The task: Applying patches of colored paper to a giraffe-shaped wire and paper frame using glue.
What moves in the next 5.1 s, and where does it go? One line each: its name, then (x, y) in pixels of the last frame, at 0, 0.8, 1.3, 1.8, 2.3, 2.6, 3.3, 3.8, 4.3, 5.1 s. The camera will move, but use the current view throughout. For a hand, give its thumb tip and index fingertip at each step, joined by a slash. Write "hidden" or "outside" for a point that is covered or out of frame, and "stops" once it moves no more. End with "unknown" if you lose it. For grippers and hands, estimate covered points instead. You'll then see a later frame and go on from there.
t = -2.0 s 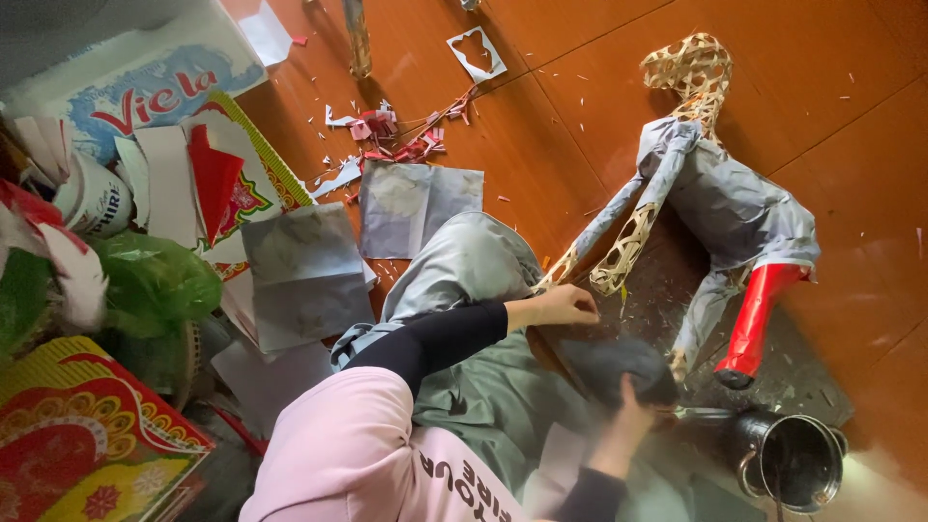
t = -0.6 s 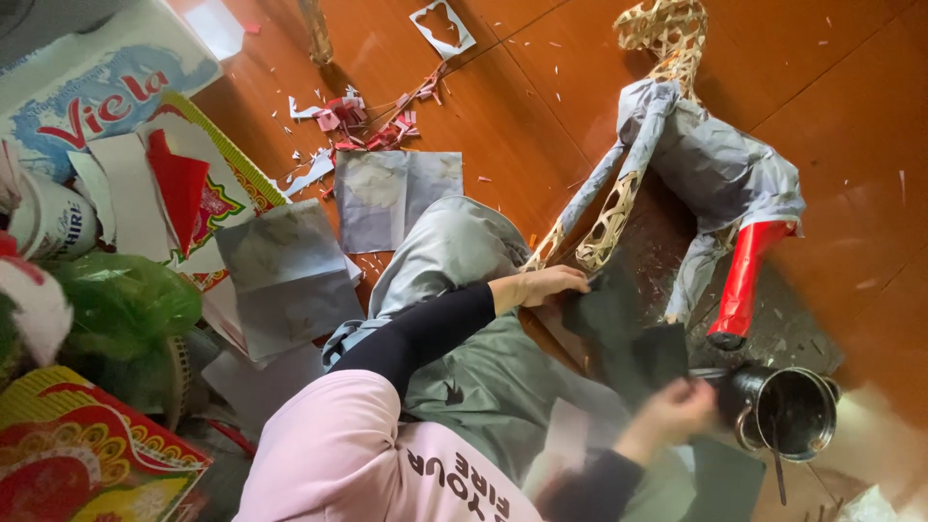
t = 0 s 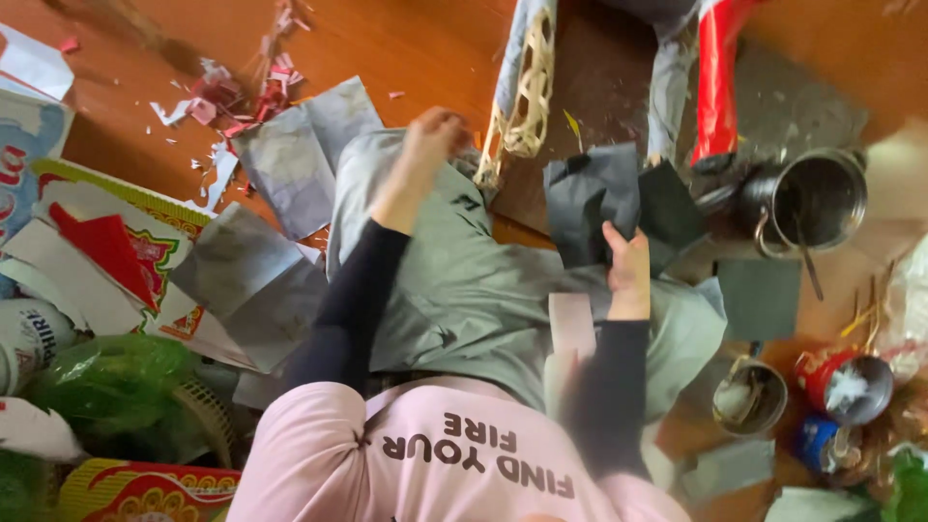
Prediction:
giraffe-shaped paper-covered frame: (652, 17) (652, 17) (652, 17) (652, 17) (691, 37) (710, 49) (691, 138) (691, 138) (678, 150) (665, 135)
black paper sheet: (592, 203) (560, 196) (536, 196) (508, 190) (518, 184) (509, 191) (501, 196) (508, 164) (514, 160) (514, 180)
left hand: (456, 121)/(464, 124) (504, 123)/(506, 104) (498, 198)/(498, 190) (473, 174)/(489, 173) (491, 161)/(505, 158) (488, 173)/(500, 173) (468, 164)/(491, 165) (511, 193)/(509, 167) (529, 150)/(504, 119) (539, 165)/(526, 127)
right hand: (605, 223)/(605, 213) (585, 219)/(579, 207) (559, 210)/(555, 199) (612, 171)/(621, 161) (667, 167)/(715, 144) (663, 213)/(715, 195) (567, 235)/(595, 182) (549, 173)/(553, 167) (538, 161)/(545, 169) (533, 216)/(530, 201)

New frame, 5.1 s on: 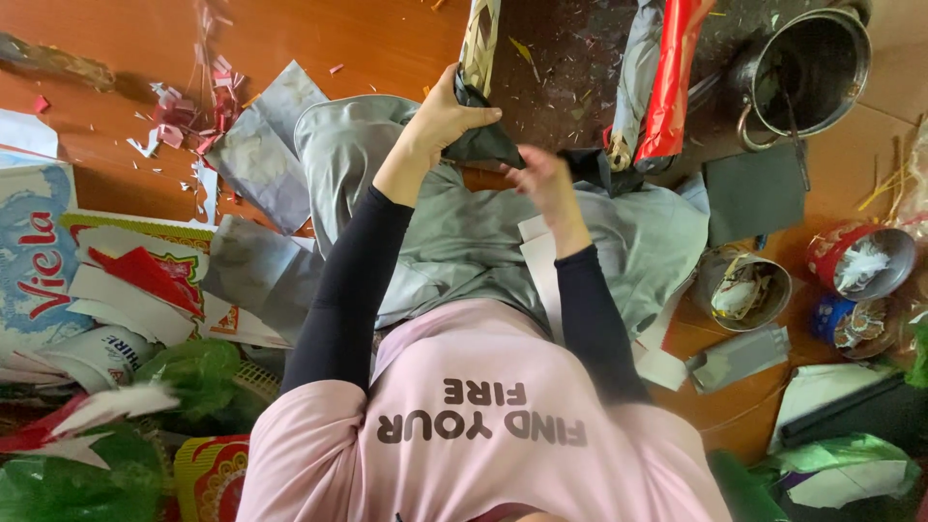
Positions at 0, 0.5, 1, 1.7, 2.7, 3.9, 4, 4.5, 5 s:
giraffe-shaped paper-covered frame: (641, 36) outside outside outside outside outside outside outside outside
black paper sheet: (478, 133) (472, 134) (445, 146) (443, 154) (456, 146) (480, 144) (481, 138) (462, 147) (462, 147)
red paper strip with white back: hidden hidden hidden hidden (833, 151) (761, 114) (698, 114) (566, 147) (531, 140)
left hand: (499, 112)/(478, 67) (497, 104)/(481, 75) (484, 116)/(460, 97) (472, 117)/(470, 110) (479, 106)/(476, 88) (503, 105)/(501, 98) (500, 88)/(500, 84) (400, 81)/(438, 95) (442, 98)/(445, 106)
right hand: (511, 167)/(504, 151) (492, 125)/(496, 122) (467, 129)/(472, 120) (517, 200)/(517, 175) (859, 151)/(854, 144) (788, 94)/(785, 54) (714, 99)/(699, 79) (484, 137)/(463, 106) (507, 161)/(496, 192)

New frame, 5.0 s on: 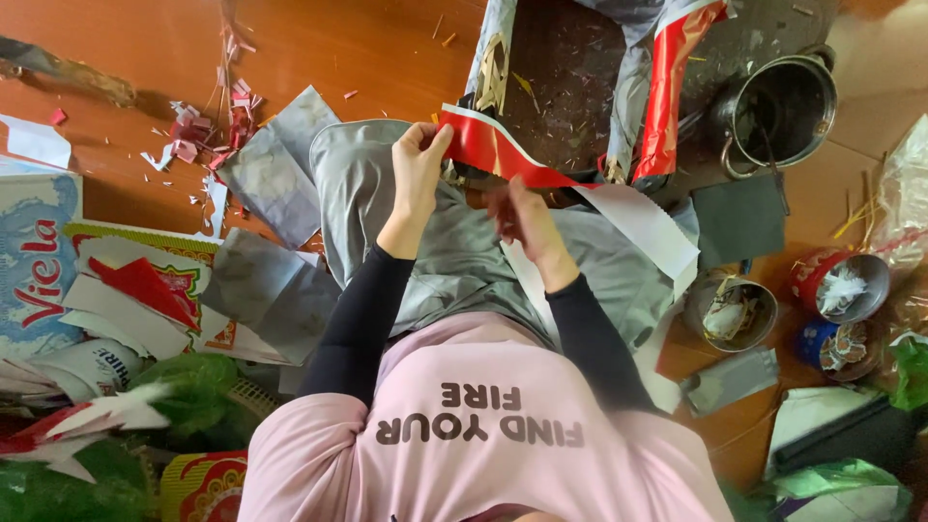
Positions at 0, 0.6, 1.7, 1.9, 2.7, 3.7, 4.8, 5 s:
giraffe-shaped paper-covered frame: (616, 15) (616, 15) outside outside outside (610, 4) outside outside
red paper strip with white back: (529, 167) (532, 149) (481, 147) (469, 148) (455, 143) (517, 116) (507, 175) (496, 119)
left hand: (446, 126)/(449, 134) (447, 142)/(442, 135) (475, 156)/(455, 138) (485, 156)/(463, 138) (475, 160)/(437, 99) (605, 135)/(654, 119) (503, 121)/(484, 67) (507, 130)/(486, 66)
right hand: (507, 186)/(495, 216) (510, 149)/(516, 141) (501, 147)/(485, 142) (477, 120)/(456, 133) (473, 129)/(462, 128) (499, 119)/(504, 117) (494, 76)/(481, 90) (493, 78)/(482, 79)

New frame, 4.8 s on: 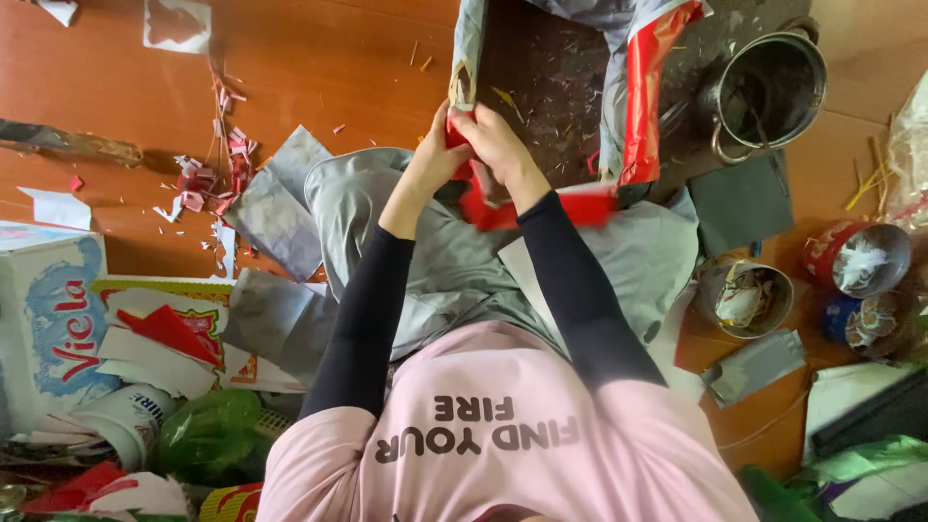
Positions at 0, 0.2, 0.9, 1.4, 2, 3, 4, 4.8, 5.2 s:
giraffe-shaped paper-covered frame: (587, 12) (581, 9) (584, 5) (579, 4) outside outside outside (552, 5) outside
red paper strip with white back: (486, 196) (467, 144) (418, 120) (410, 87) (532, 111) (440, 137) (495, 78) (473, 163) (449, 131)
left hand: (474, 145)/(450, 95) (479, 153)/(451, 94) (375, 113)/(369, 121) (348, 27)/(336, 24) (465, 108)/(443, 89) (497, 157)/(434, 91) (475, 95)/(430, 62) (486, 126)/(451, 91) (499, 147)/(444, 73)
right hand: (459, 104)/(450, 118) (458, 106)/(448, 108) (463, 104)/(456, 101) (455, 119)/(485, 86) (489, 116)/(486, 108) (463, 79)/(447, 96) (486, 87)/(478, 81) (459, 87)/(456, 97) (458, 69)/(447, 57)

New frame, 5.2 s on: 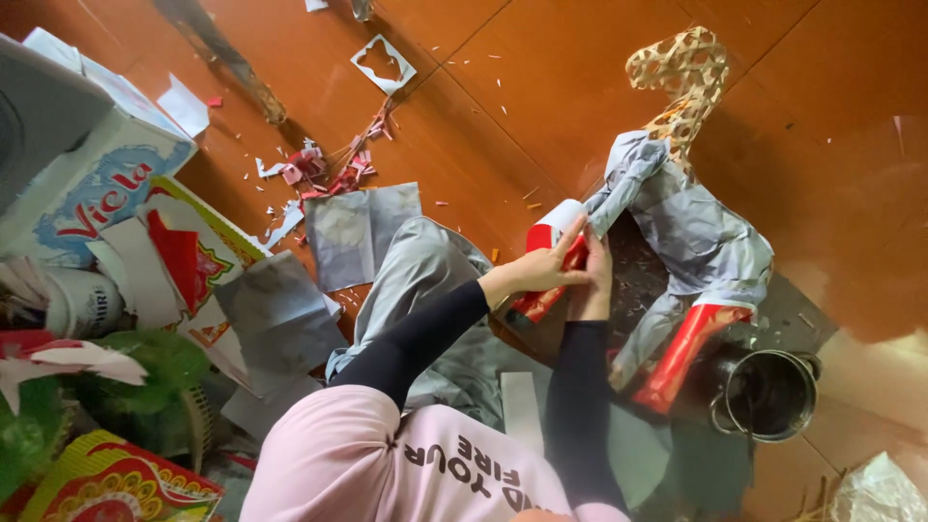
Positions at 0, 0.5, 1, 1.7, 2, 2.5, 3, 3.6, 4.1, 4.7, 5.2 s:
giraffe-shaped paper-covered frame: (689, 225) (682, 238) (683, 216) (685, 234) (689, 226) (673, 229) (674, 233) (670, 233) (673, 233) (710, 239) (695, 224)
red paper strip with white back: (555, 254) (533, 293) (616, 242) (555, 274) (562, 262) (538, 294) (541, 289) (543, 286) (538, 290) (559, 271) (546, 274)
thin glue stick: hidden hidden hidden hidden hidden hidden hidden hidden hidden (761, 433) (762, 411)
left hand: (586, 289)/(579, 218) (606, 187)/(629, 133) (600, 237)/(579, 216) (589, 250)/(579, 220) (594, 255)/(597, 194) (597, 215)/(607, 201) (607, 207)/(605, 208) (605, 212)/(608, 210) (601, 216)/(613, 209) (622, 216)/(628, 210) (610, 207)/(621, 196)
right hand: (592, 223)/(587, 210) (563, 236)/(605, 222) (606, 239)/(597, 233) (599, 209)/(574, 216) (604, 210)/(585, 203) (664, 298)/(677, 281) (685, 408)/(699, 413) (695, 413)/(711, 417) (713, 408)/(725, 402) (750, 441)/(754, 442) (744, 434)/(762, 421)

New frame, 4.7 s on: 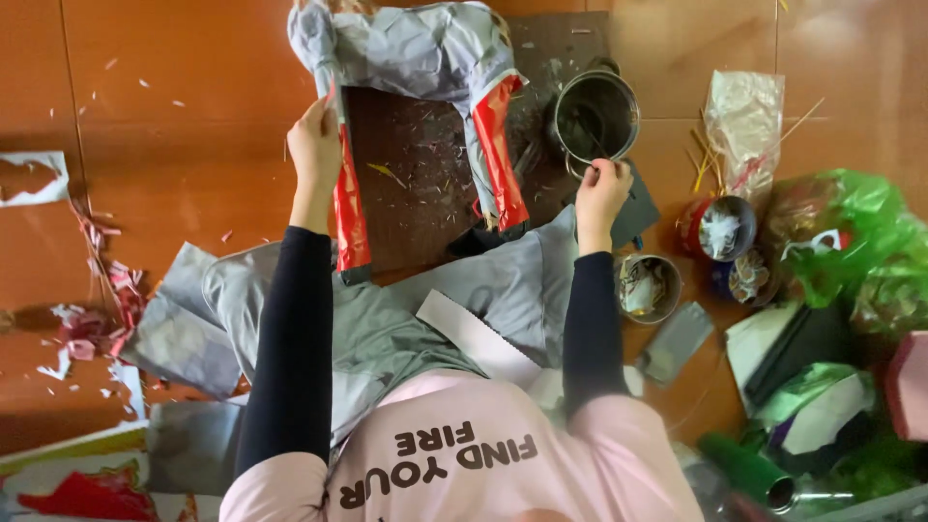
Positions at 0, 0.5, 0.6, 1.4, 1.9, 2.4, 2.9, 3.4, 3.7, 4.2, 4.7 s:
giraffe-shaped paper-covered frame: (413, 51) (388, 52) (382, 53) (374, 72) (387, 62) (391, 65) (366, 65) (365, 77) (371, 73) (370, 67) (376, 81)
red paper strip with white back: (348, 203) (344, 216) (341, 217) (348, 216) (348, 205) (355, 213) (337, 212) (344, 219) (346, 202) (365, 215) (351, 201)
thin glue stick: (599, 149) (588, 133) (584, 132) (537, 128) (359, 141) (410, 136) (560, 143) hidden hidden hidden hidden
left hand: (334, 108)/(333, 97) (317, 110)/(314, 91) (312, 107)/(311, 92) (303, 115)/(298, 98) (306, 125)/(293, 92) (322, 145)/(303, 95) (315, 116)/(278, 76) (299, 105)/(293, 91) (299, 110)/(293, 96) (323, 126)/(305, 126) (328, 212)/(292, 199)
right hand: (594, 166)/(597, 163) (592, 161)/(593, 140) (594, 168)/(593, 143) (549, 181)/(535, 173) (393, 171)/(383, 151) (420, 147)/(412, 126) (567, 152)/(572, 136) (325, 137)/(333, 147) (334, 131)/(331, 129) (337, 117)/(332, 114) (310, 118)/(306, 121)

